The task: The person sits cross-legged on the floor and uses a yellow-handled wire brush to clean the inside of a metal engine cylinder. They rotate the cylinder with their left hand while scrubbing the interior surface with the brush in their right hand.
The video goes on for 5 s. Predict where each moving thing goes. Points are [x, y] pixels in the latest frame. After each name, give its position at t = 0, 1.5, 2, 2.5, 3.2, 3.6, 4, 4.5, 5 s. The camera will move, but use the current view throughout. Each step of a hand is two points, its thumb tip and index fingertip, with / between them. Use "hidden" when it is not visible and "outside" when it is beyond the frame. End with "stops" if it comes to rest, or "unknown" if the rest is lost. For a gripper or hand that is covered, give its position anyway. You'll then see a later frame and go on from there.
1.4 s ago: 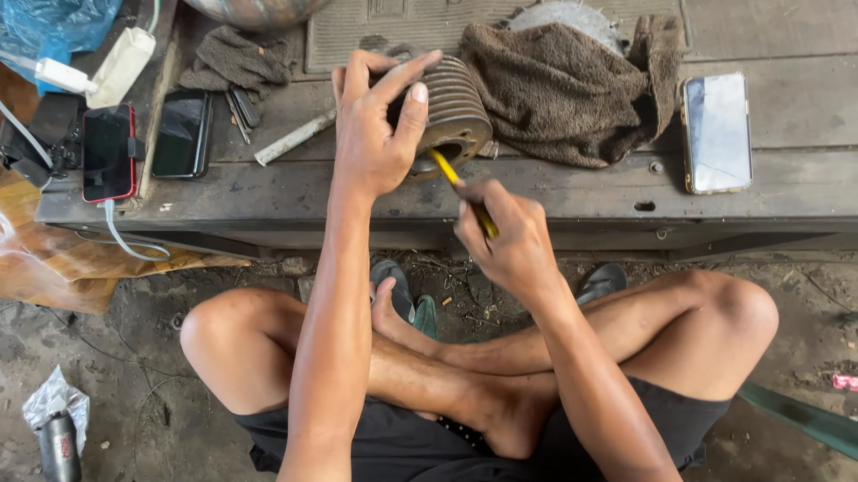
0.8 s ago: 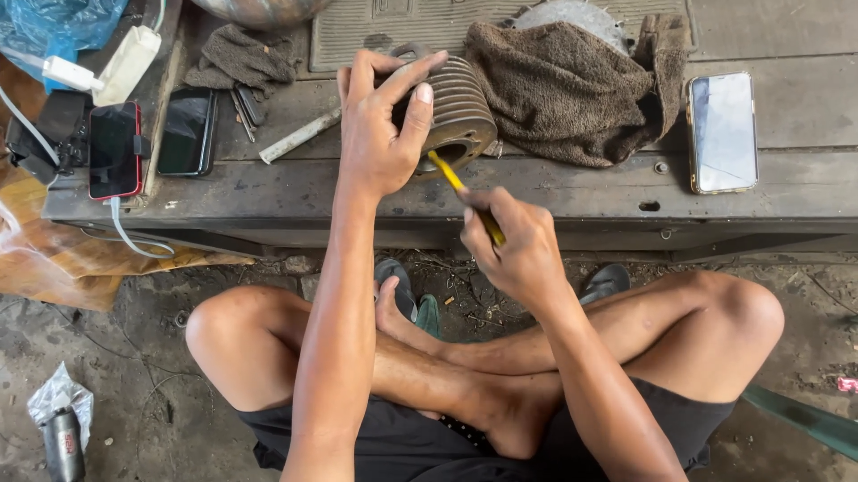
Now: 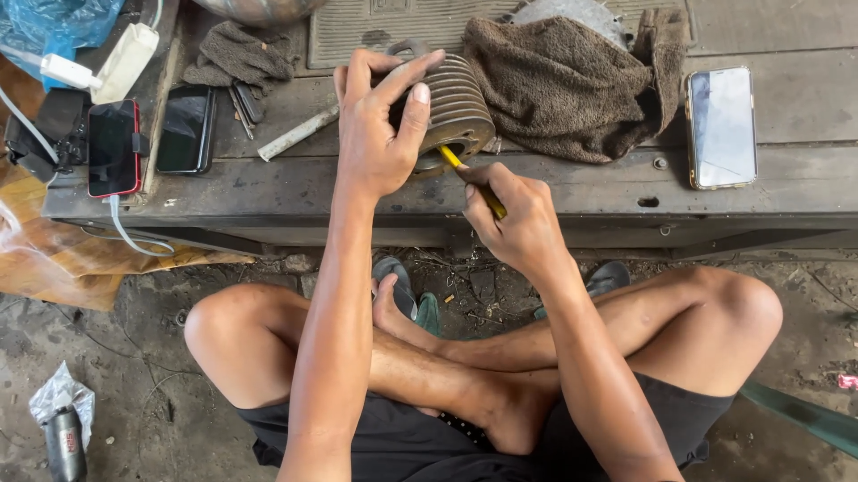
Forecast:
yellow-handled wire brush: [464, 171] [452, 184] [468, 194] [464, 177] [456, 193] [462, 181] [462, 196] [469, 189] [479, 185]
right hand: [473, 189]/[464, 179] [456, 209]/[458, 200] [485, 223]/[479, 213] [477, 199]/[472, 195] [470, 222]/[466, 214] [468, 218]/[470, 215] [471, 226]/[473, 226] [482, 217]/[482, 216] [491, 211]/[493, 213]

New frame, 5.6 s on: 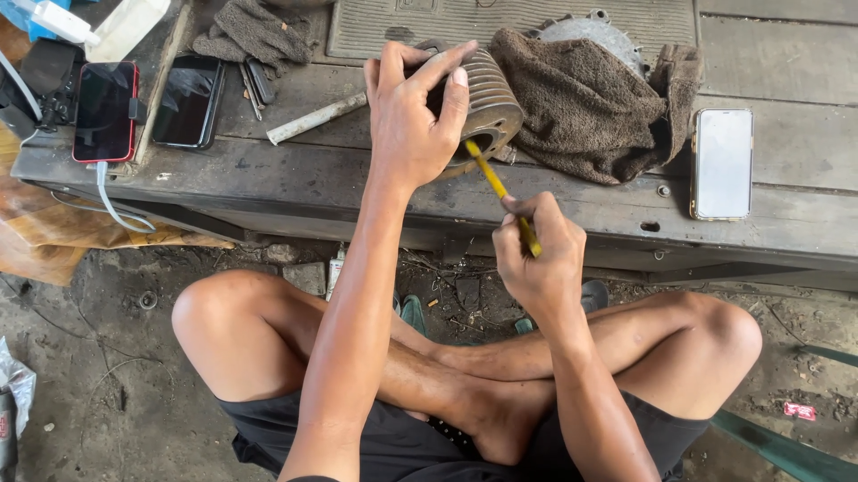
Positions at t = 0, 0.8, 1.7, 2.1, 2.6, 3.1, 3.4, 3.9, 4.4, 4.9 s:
finned metal engine cylinder: [472, 106] [472, 105] [471, 105] [472, 107] [472, 107] [469, 109] [471, 110] [468, 111] [463, 111] [394, 130]
yellow-handled wire brush: [500, 190] [477, 185] [475, 191] [472, 180] [476, 178] [482, 193] [478, 178] [475, 193] [502, 199] [524, 179]
left hand: [462, 75]/[473, 43] [464, 71]/[471, 39] [463, 78]/[472, 44] [461, 78]/[471, 45] [462, 77]/[471, 43] [468, 83]/[469, 47] [473, 85]/[470, 48] [470, 86]/[470, 49] [489, 109]/[461, 52] [372, 125]/[355, 78]
right hand: [509, 216]/[512, 220] [476, 217]/[483, 215] [469, 222]/[478, 222] [469, 209]/[477, 207] [473, 206]/[482, 203] [479, 218]/[487, 211] [477, 205]/[485, 200] [474, 224]/[481, 215] [508, 228]/[512, 224] [537, 219]/[537, 207]

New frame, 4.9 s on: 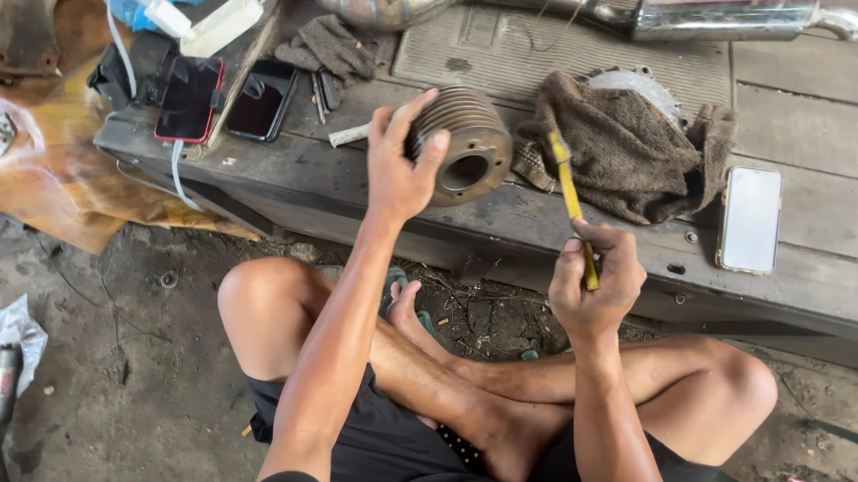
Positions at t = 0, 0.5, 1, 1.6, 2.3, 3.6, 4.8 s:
finned metal engine cylinder: [460, 145] [440, 136] [413, 142] [410, 142] [436, 133] stops
yellow-handled wire brush: [572, 204] [568, 190] [522, 201] [513, 209] [512, 211] [470, 191] [469, 168]
left hand: [442, 138]/[432, 95] [406, 123]/[405, 90] [355, 130]/[369, 107] [377, 109]/[377, 91] [408, 127]/[390, 99] [399, 121]/[403, 95] [398, 120]/[400, 95]
right hand: [580, 241]/[581, 230] [567, 221]/[569, 205] [527, 232]/[532, 218] [522, 237]/[521, 223] [524, 238]/[523, 221] [480, 214]/[480, 197] [482, 169]/[490, 167]

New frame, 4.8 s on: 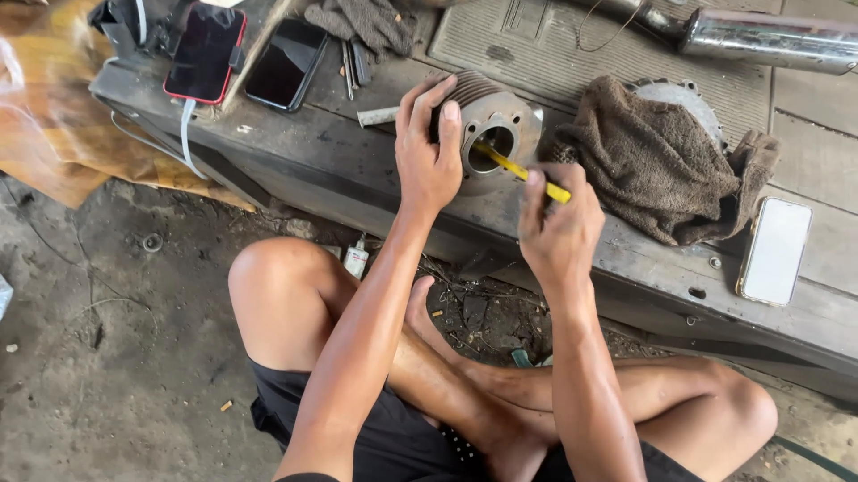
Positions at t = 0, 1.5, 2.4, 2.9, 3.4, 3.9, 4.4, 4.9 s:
yellow-handled wire brush: [517, 171] [611, 198] [499, 187] [512, 187] [508, 194] [555, 210] [500, 169] [529, 199]
right hand: [534, 175]/[539, 173] [641, 226]/[636, 215] [503, 194]/[508, 184] [523, 199]/[525, 189] [516, 206]/[518, 193] [578, 235]/[574, 220] [502, 177]/[505, 169] [548, 219]/[542, 206]

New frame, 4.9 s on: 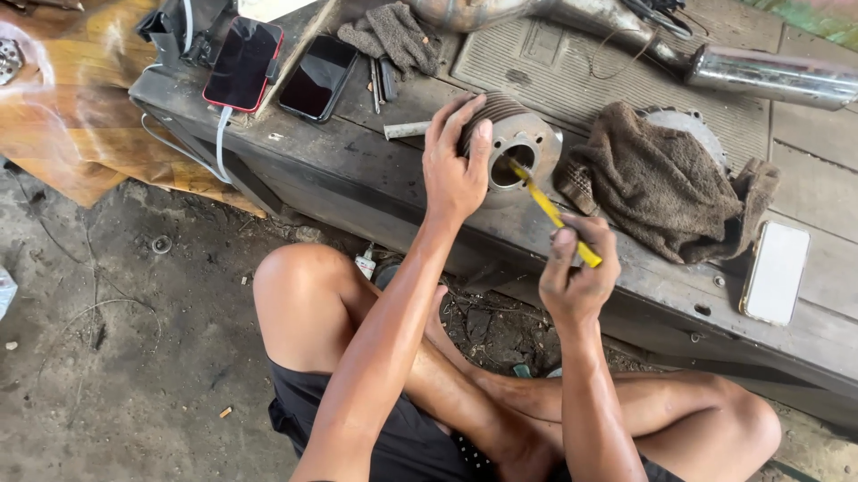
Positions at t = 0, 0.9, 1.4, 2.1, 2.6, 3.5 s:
finned metal engine cylinder: [508, 147] [510, 156] [510, 159] [511, 169] [509, 167] [531, 159]
yellow-handled wire brush: [551, 213] [684, 209] [655, 209] [571, 201] [569, 195] [576, 191]
left hand: [486, 128]/[483, 99] [496, 121]/[490, 110] [500, 126]/[486, 113] [504, 131]/[489, 118] [501, 126]/[482, 93] [515, 122]/[509, 104]
right hand: [569, 232]/[563, 220] [705, 236]/[688, 216] [673, 235]/[668, 214] [570, 234]/[568, 215] [578, 230]/[567, 218] [578, 224]/[575, 207]

